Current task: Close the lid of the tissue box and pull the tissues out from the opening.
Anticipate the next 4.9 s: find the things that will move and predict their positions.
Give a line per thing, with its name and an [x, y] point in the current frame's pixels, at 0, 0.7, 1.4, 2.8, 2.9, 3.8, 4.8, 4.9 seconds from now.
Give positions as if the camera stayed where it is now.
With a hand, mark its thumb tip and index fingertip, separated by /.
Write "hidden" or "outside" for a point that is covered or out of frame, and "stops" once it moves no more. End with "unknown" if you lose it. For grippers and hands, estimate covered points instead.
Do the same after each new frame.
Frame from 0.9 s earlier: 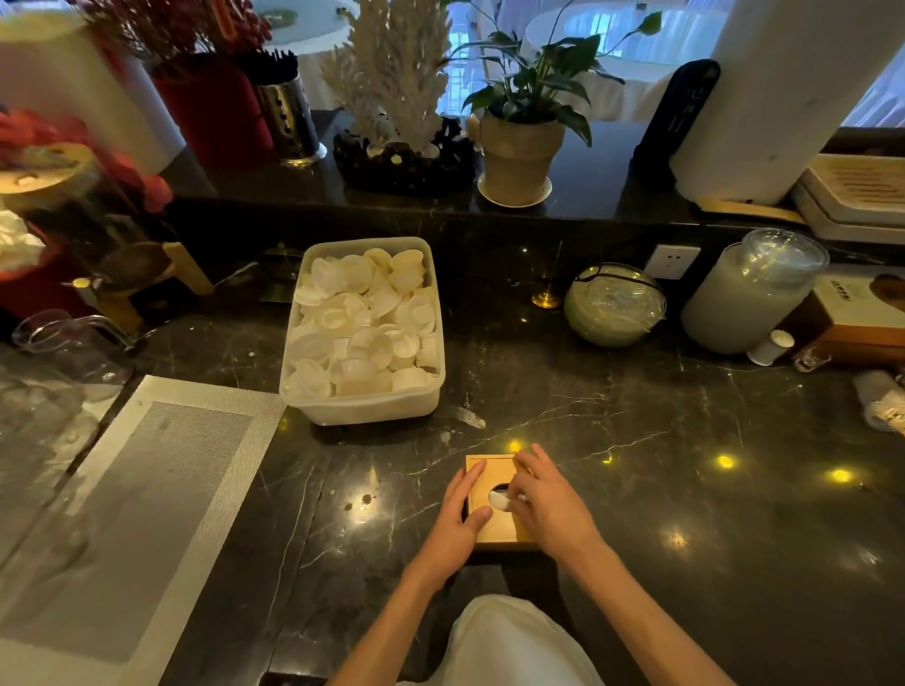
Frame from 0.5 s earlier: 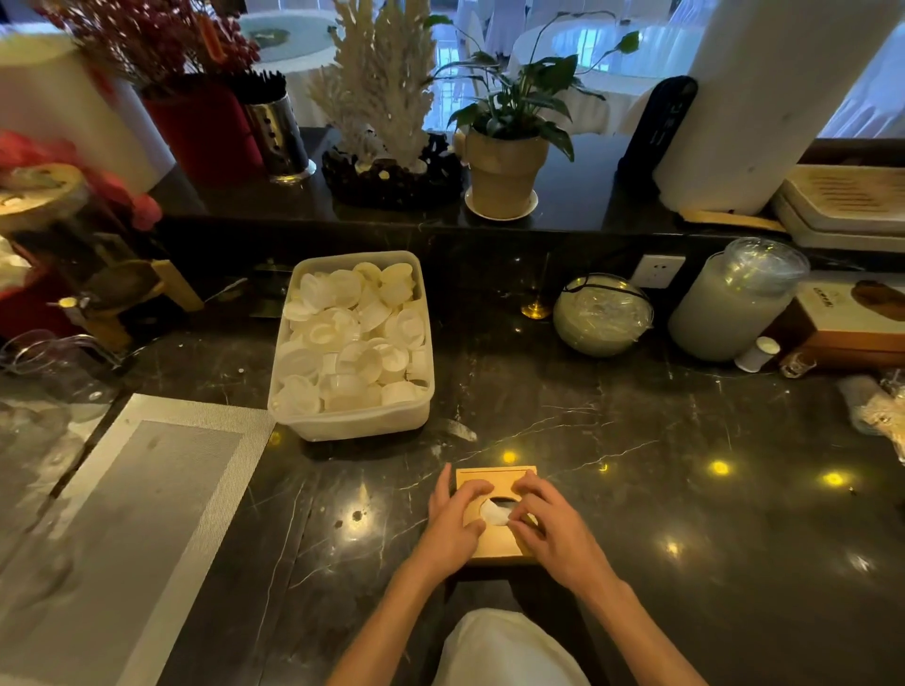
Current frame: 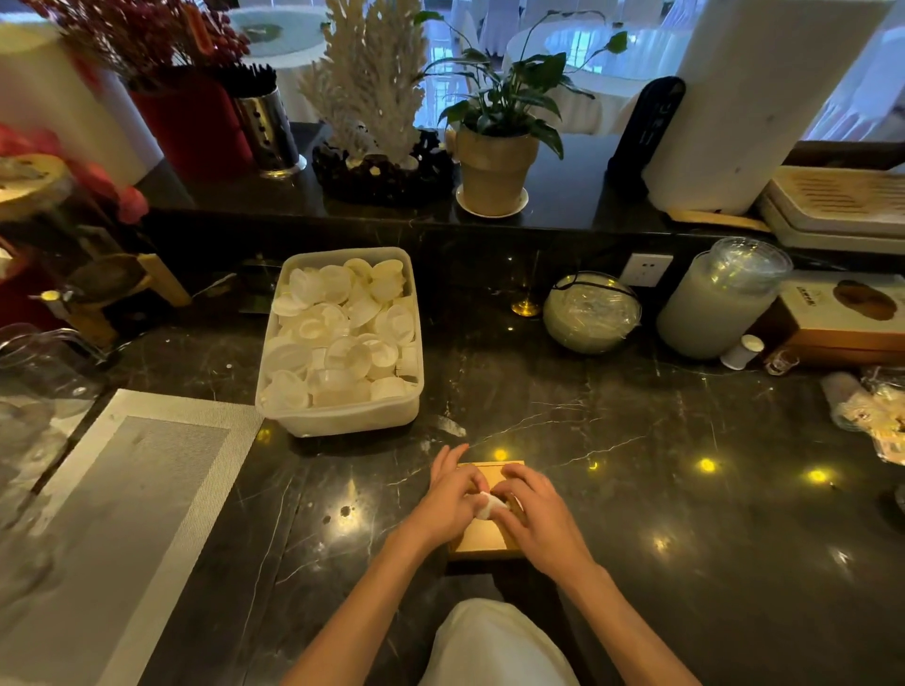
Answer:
square wooden tissue box: [486, 509] [489, 510] [488, 509] [487, 510] [487, 510] [487, 510] [495, 475] [497, 465]
white tissue: [488, 505] [487, 499] [487, 496] [486, 496] [487, 497] [487, 500] [495, 470] [497, 460]
left hand: [487, 497]/[492, 496] [486, 498]/[486, 502] [483, 488]/[479, 499] [485, 489]/[479, 501] [483, 488]/[479, 501] [460, 506]/[442, 482] [466, 468]/[453, 451] [469, 458]/[459, 442]
right hand: [493, 507]/[489, 492] [492, 502]/[490, 503] [494, 488]/[492, 505] [493, 489]/[494, 510] [492, 489]/[493, 508] [537, 497]/[517, 483] [537, 475]/[523, 469] [542, 472]/[529, 461]

